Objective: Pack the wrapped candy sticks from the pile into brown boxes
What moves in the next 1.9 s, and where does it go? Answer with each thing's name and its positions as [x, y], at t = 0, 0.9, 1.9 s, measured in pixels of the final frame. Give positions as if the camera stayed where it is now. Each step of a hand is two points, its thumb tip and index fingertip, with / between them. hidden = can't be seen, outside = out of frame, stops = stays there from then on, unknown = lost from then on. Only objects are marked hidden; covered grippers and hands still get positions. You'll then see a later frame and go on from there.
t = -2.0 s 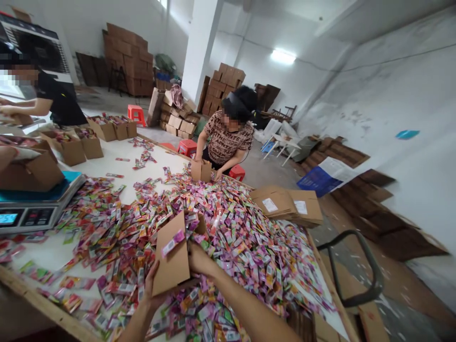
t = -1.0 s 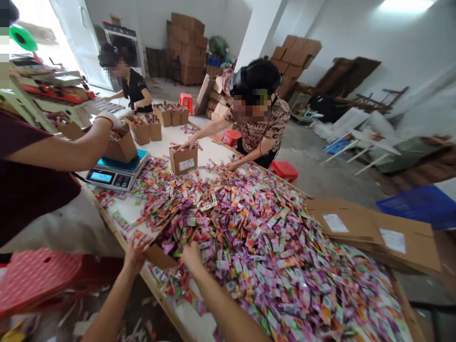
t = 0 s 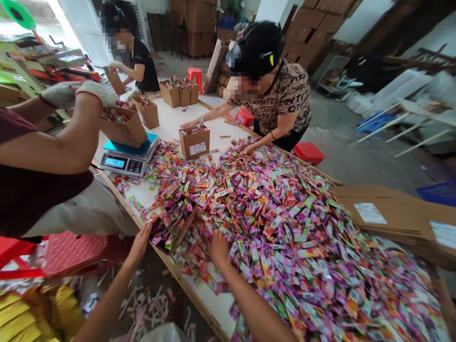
brown cardboard box: [173, 228] [166, 226] [185, 230]
right hand: [210, 243]/[212, 233] [173, 216]/[165, 207] outside/[313, 329]

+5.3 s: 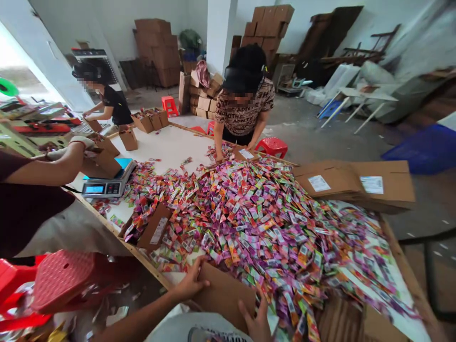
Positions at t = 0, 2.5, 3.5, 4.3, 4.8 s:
brown cardboard box: [224, 294] hidden [179, 239] [191, 222] [177, 221]
handful of wrapped candy sticks: hidden hidden [216, 187] [206, 195] [197, 202]
right hand: [244, 295]/[252, 283] [206, 229]/[204, 201] [217, 190]/[218, 186] unknown

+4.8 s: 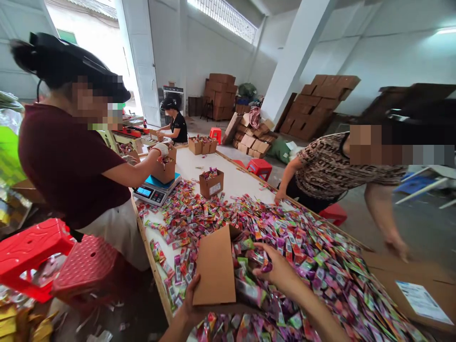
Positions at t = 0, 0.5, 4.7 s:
brown cardboard box: [222, 269] [221, 273] [170, 267]
handful of wrapped candy sticks: [258, 259] [248, 269] hidden
left hand: [200, 273]/[215, 278] [200, 276]/[217, 282] [160, 251]/[161, 249]
right hand: [255, 270]/[251, 245] [250, 286]/[246, 242] [174, 270]/[175, 276]

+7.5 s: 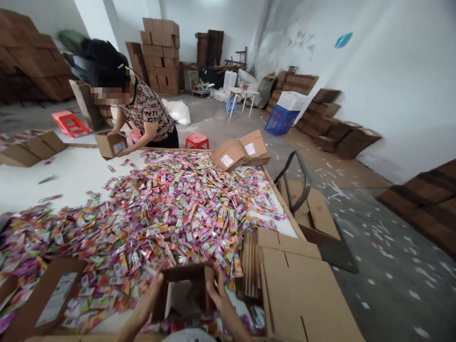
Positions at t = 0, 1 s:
left hand: [160, 274]/[170, 276] [170, 295]/[173, 276]
right hand: [209, 282]/[206, 266] [206, 294]/[209, 279]

